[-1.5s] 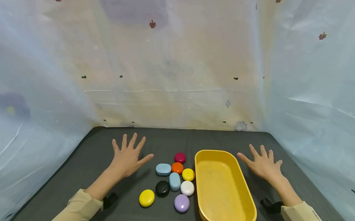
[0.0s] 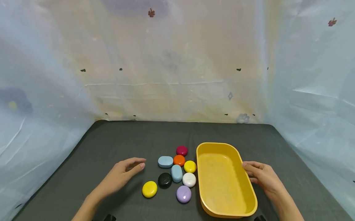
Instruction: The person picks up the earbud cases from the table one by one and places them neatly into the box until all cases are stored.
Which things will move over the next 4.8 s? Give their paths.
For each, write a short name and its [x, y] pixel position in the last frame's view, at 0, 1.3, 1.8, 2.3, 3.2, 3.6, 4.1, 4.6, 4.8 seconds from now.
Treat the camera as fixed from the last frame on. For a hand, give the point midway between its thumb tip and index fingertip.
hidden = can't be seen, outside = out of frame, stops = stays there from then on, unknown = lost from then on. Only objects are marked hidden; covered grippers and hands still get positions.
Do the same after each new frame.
round yellow earbud case: [150, 189] [150, 189] [150, 189] [150, 189] [151, 189] [151, 188] [148, 178] [166, 161] [183, 159]
left hand: [142, 164] [147, 181] [148, 186] [148, 189] [149, 189] [150, 188] [148, 179] [166, 161] [182, 159]

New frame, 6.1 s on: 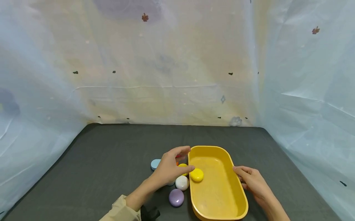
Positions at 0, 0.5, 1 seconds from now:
left hand: [191, 158] [175, 156] [166, 164]

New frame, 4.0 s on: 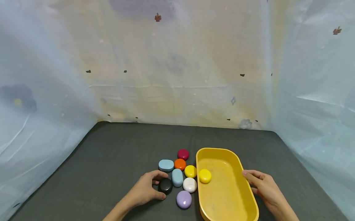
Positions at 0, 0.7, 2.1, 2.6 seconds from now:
round black earbud case: [165, 186] [162, 182] stops
left hand: [166, 188] [162, 184] stops

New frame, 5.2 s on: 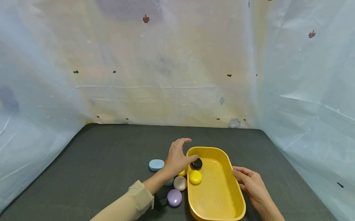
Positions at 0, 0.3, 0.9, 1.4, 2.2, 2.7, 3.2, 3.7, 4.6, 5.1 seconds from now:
left hand: [192, 149] [183, 145] [162, 149] [156, 157] [155, 159] [154, 160] [157, 163] [157, 166] [157, 168] [157, 164]

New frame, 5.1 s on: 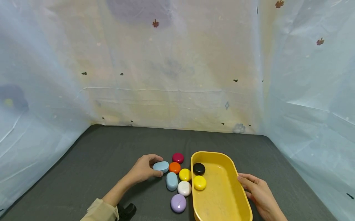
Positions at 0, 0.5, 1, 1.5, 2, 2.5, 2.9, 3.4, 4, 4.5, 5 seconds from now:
light blue oval earbud case: [161, 167] [161, 165] [163, 164] [164, 164] [165, 164] [181, 164] [200, 165] [210, 169] [214, 175] stops
left hand: [161, 167] [161, 167] [162, 166] [163, 166] [165, 165] [181, 164] [200, 167] [210, 170] [214, 172] [205, 165] [191, 163]

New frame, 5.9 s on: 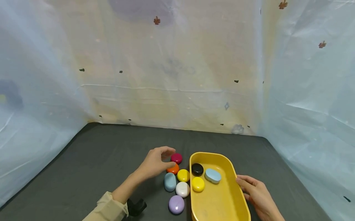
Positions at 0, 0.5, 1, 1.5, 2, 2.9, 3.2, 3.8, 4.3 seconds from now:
light blue oval earbud case: [170, 182] [170, 182] [170, 182] [170, 184] [168, 184] [169, 188] [168, 190] stops
left hand: [173, 158] [172, 163] [172, 165] [172, 167] [171, 168] [171, 170] [171, 172] [170, 171] [173, 164]

